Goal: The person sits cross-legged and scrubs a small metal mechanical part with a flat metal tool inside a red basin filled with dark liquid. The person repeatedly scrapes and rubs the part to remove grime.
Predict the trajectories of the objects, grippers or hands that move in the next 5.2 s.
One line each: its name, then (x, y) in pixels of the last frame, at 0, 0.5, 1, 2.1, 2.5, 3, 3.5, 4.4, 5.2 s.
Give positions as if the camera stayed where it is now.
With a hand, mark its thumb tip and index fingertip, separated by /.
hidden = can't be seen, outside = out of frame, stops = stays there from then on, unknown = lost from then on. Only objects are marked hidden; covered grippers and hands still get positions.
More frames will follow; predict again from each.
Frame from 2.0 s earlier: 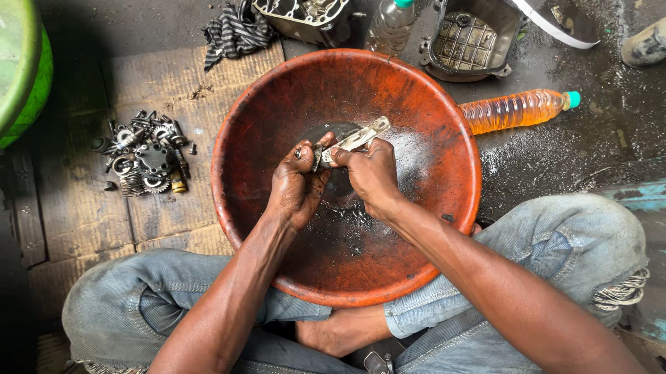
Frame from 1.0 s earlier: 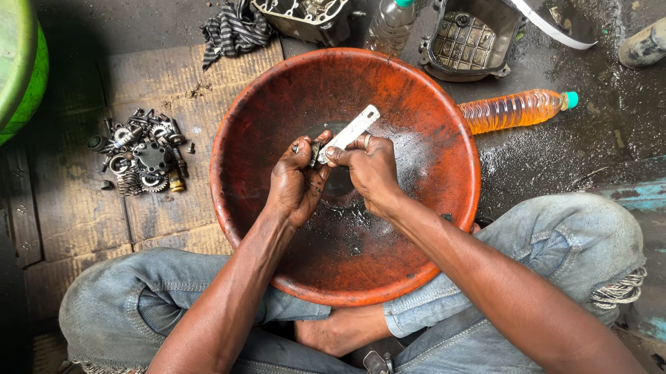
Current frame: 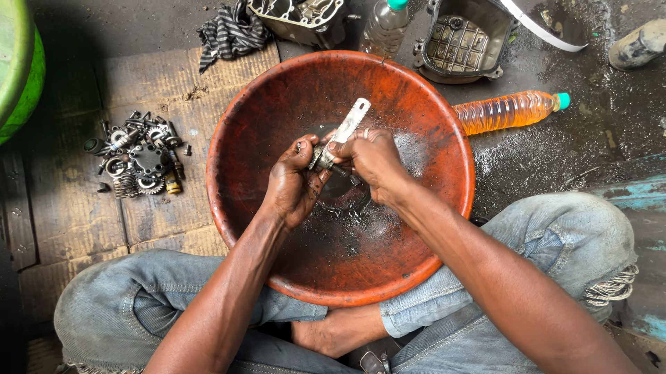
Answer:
small metal shaft with gear: (319, 158) (313, 161) (320, 151) (308, 167) (303, 170) (302, 173) (299, 180) (296, 182) (304, 177)
flat metal scraper blade: (347, 128) (321, 130) (345, 118) (348, 115) (346, 115) (343, 138) (423, 80) (341, 216) (341, 216)
small scrubbing brush: hidden hidden hidden hidden hidden hidden (345, 159) (323, 162) (315, 173)
left hand: (303, 139)/(316, 137) (304, 139)/(320, 140) (307, 138)/(321, 132) (287, 144)/(293, 161) (287, 130)/(281, 163) (288, 129)/(280, 163) (288, 145)/(286, 165) (291, 160)/(294, 161) (299, 160)/(305, 150)
right hand: (341, 149)/(335, 145) (326, 157)/(323, 150) (335, 146)/(339, 147) (344, 137)/(341, 136) (342, 140)/(339, 136) (340, 154)/(328, 149) (408, 87)/(405, 86) (346, 157)/(337, 147) (338, 162)/(309, 168)

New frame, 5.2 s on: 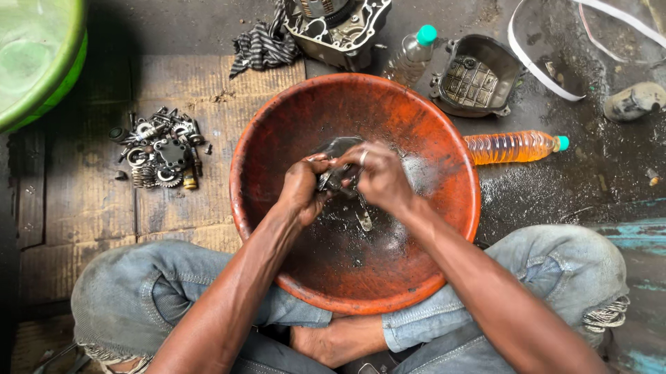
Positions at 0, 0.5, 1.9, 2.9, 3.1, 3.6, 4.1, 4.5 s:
small metal shaft with gear: (326, 180) (330, 183) (330, 178) (330, 164) (333, 163) (319, 170) (327, 171) (327, 173)
flat metal scraper blade: (362, 213) (362, 213) (362, 213) (362, 213) (366, 205) (372, 170) (371, 139) (360, 143)
small scrubbing brush: (343, 175) hidden (347, 177) (384, 171) (384, 171) hidden hidden hidden
left hand: (323, 164)/(329, 155) (331, 156)/(326, 149) (334, 158)/(326, 153) (342, 158)/(338, 135) (340, 159)/(334, 139) (329, 146)/(312, 151) (311, 142)/(332, 151) (315, 145)/(333, 155)
right hand: (362, 168)/(336, 170) (363, 177)/(335, 177) (369, 173)/(340, 172) (369, 213)/(366, 196) (377, 211)/(369, 183) (377, 175)/(371, 159) (356, 154)/(354, 145) (345, 162)/(347, 161)

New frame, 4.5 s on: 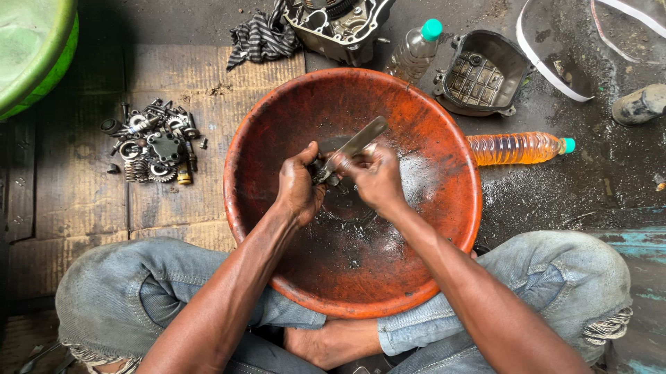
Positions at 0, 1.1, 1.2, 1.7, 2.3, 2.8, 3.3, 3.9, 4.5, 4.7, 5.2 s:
flat metal scraper blade: (356, 144) (357, 142) (363, 137) (360, 139) (359, 139) (346, 148) (358, 138) (356, 144) (366, 134) stops
right hand: (341, 160)/(344, 159) (343, 158)/(342, 154) (345, 154)/(345, 152) (340, 156)/(339, 154) (343, 153)/(344, 157) (332, 167)/(331, 163) (342, 153)/(340, 151) stops

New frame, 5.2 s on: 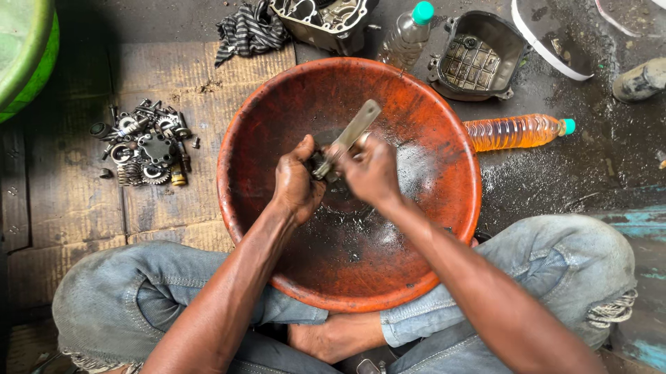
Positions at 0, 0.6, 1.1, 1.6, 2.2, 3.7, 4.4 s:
small metal shaft with gear: (322, 165) (319, 163) (329, 155) (332, 164) (326, 168) (318, 174) (323, 186)
flat metal scraper blade: (350, 135) (353, 135) (360, 126) (366, 123) (367, 118) (354, 124) (339, 147)
left hand: (306, 136)/(323, 148) (297, 133)/(310, 144) (315, 145)/(327, 137) (324, 149)/(332, 144) (320, 146)/(330, 141) (315, 145)/(335, 145) (323, 150)/(340, 142)
right hand: (335, 151)/(331, 151) (337, 149)/(335, 149) (343, 142)/(342, 142) (346, 144)/(341, 143) (345, 140)/(343, 142) (332, 152)/(337, 147) (324, 160)/(325, 151)

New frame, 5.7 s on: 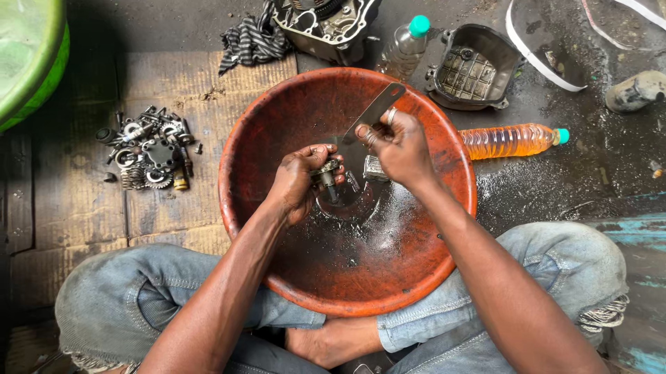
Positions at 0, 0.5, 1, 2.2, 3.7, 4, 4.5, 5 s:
flat metal scraper blade: (373, 113) (352, 143) (349, 146) (361, 128) (361, 118) (365, 120) (369, 108) (347, 132)
left hand: (322, 147)/(335, 151) (326, 148)/(336, 153) (325, 150)/(333, 157) (321, 149)/(330, 157) (315, 140)/(326, 151) stops
right hand: (356, 137)/(358, 142) (346, 153)/(347, 150) (357, 149)/(349, 144) (349, 145)/(358, 150) (343, 147)/(341, 147) (343, 148)/(347, 150) (345, 140)/(357, 144) (338, 146)/(339, 142)

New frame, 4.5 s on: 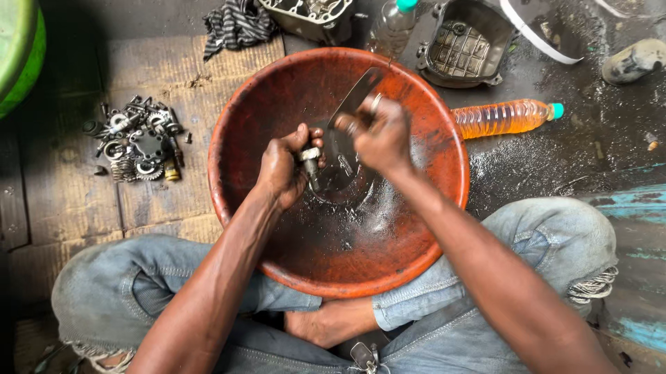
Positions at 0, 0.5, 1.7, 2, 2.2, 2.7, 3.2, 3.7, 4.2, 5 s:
small metal shaft with gear: (310, 158) (308, 163) (296, 166) (293, 161) (293, 160) (301, 174) (302, 161) stops
flat metal scraper blade: (355, 98) (334, 122) (322, 200) stops
small scrubbing brush: hidden hidden (361, 161) (330, 152) (327, 156) (313, 160) (313, 148) (318, 149) (318, 156) (348, 151)
left hand: (300, 127)/(317, 138) (301, 129)/(316, 139) (306, 141)/(295, 146) (272, 127)/(284, 143) (273, 131)/(282, 145) (290, 144)/(306, 147) (279, 132)/(303, 151) (276, 135)/(305, 151) (274, 132)/(300, 154) (267, 119)/(297, 144)
right hand: (333, 130)/(346, 134) (326, 137)/(326, 133) (364, 173)/(368, 149) (348, 147)/(342, 136) (336, 159)/(334, 150) (317, 155)/(327, 141) (313, 157)/(326, 140) (316, 159)/(335, 135) (319, 167)/(331, 148) (306, 177)/(313, 152)

